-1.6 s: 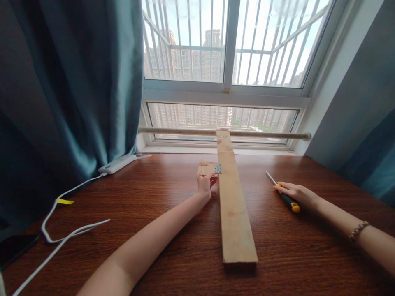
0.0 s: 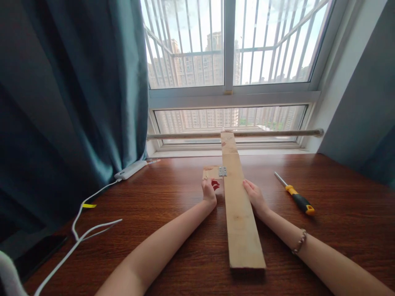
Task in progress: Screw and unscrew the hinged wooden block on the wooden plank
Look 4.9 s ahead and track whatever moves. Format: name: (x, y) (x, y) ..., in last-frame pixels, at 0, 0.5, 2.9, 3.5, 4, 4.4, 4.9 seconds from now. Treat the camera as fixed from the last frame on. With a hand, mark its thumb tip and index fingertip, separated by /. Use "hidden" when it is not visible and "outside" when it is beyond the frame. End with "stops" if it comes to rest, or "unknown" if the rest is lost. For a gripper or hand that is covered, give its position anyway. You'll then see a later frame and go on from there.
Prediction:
small hinged wooden block: (210, 173) (212, 168) (229, 164) (233, 165) (233, 169) stops
right hand: (242, 181)/(236, 180) (243, 182)/(237, 178) (213, 195)/(222, 174) (224, 183)/(226, 175) (228, 180)/(233, 173) (238, 176)/(243, 167) (239, 176)/(235, 180)

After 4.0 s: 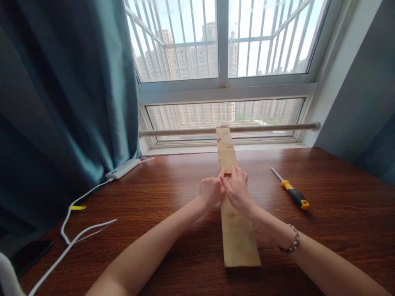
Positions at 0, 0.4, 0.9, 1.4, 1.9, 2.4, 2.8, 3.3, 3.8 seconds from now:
long wooden plank: (231, 203) (232, 198) (233, 197) (238, 195) (310, 191) (337, 184) (333, 184) (333, 176) (333, 178)
small hinged wooden block: (228, 165) (229, 166) (227, 167) (232, 163) (293, 158) (321, 158) (319, 158) (319, 153) (320, 154)
left hand: (225, 180)/(223, 168) (223, 178)/(221, 167) (220, 174)/(227, 176) (223, 173)/(223, 167) (273, 253)/(289, 231) (383, 277)/(386, 250) (377, 274)/(377, 251) (374, 251)/(374, 228) (299, 250)/(306, 206)
right hand: (222, 177)/(228, 170) (233, 173)/(239, 163) (234, 173)/(230, 176) (238, 170)/(235, 172) (303, 171)/(295, 170) (333, 170)/(330, 168) (330, 171)/(327, 168) (327, 164)/(323, 164) (330, 155)/(328, 155)

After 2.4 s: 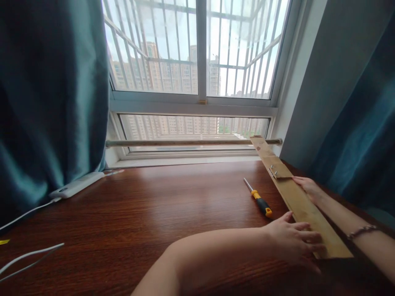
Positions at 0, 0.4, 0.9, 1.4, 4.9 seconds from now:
long wooden plank: (291, 193) (289, 193) (288, 186) (287, 188) (279, 188)
left hand: (322, 274)/(325, 249) (320, 272)/(320, 250) (318, 251)/(318, 230) (259, 260)/(264, 215) (208, 265)/(189, 249)
right hand: (290, 181)/(288, 179) (289, 181)/(286, 179) (287, 175)/(284, 175) (286, 168)/(285, 168) outside

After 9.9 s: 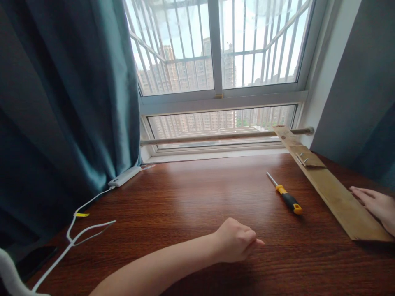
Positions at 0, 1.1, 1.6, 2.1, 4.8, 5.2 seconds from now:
yellow and black screwdriver: (285, 195) (285, 195) (285, 195) (285, 195) (282, 190) (253, 158)
long wooden plank: (323, 183) (320, 182) (282, 187) (228, 195) (229, 200) (229, 200)
small hinged wooden block: (311, 160) (307, 160) (275, 159) (223, 168) (205, 171) (204, 172)
left hand: (259, 244)/(250, 252) (356, 227)/(330, 206) (293, 233)/(279, 209) (228, 244)/(227, 219) (213, 173)/(212, 171) (213, 172)/(213, 171)
right hand: (351, 192)/(353, 193) (343, 196)/(344, 196) (295, 203)/(293, 196) (240, 206)/(240, 202) (270, 179)/(274, 175) (254, 152)/(250, 148)

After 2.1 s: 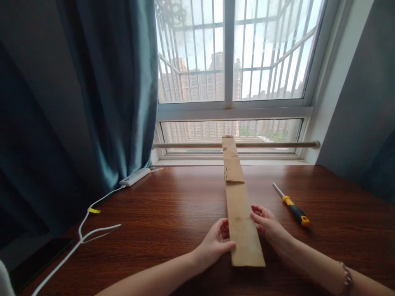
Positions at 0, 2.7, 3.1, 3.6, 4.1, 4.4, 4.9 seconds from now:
yellow and black screwdriver: (292, 206) (287, 200) (260, 167) (244, 146) (243, 155) (242, 156) (239, 157)
small hinged wooden block: (234, 175) (213, 178) stops
left hand: (238, 249)/(236, 225) (221, 179)/(220, 177) stops
right hand: (250, 213)/(248, 209) (277, 189)/(281, 186) (263, 161)/(258, 157) (251, 142)/(248, 146) (246, 152)/(247, 160) (243, 153)/(245, 160) (236, 161)/(242, 162)

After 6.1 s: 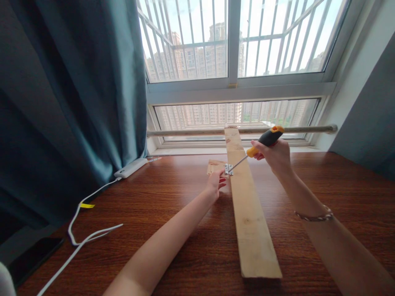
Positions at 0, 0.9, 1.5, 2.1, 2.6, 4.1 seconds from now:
yellow and black screwdriver: (259, 147) (248, 148) (253, 145) (272, 140) (269, 177) (258, 176)
right hand: (253, 142)/(256, 147) (243, 152)/(249, 141) (246, 147)/(255, 141) (271, 130)/(279, 134) (261, 169)/(266, 169) (227, 171)/(228, 172)

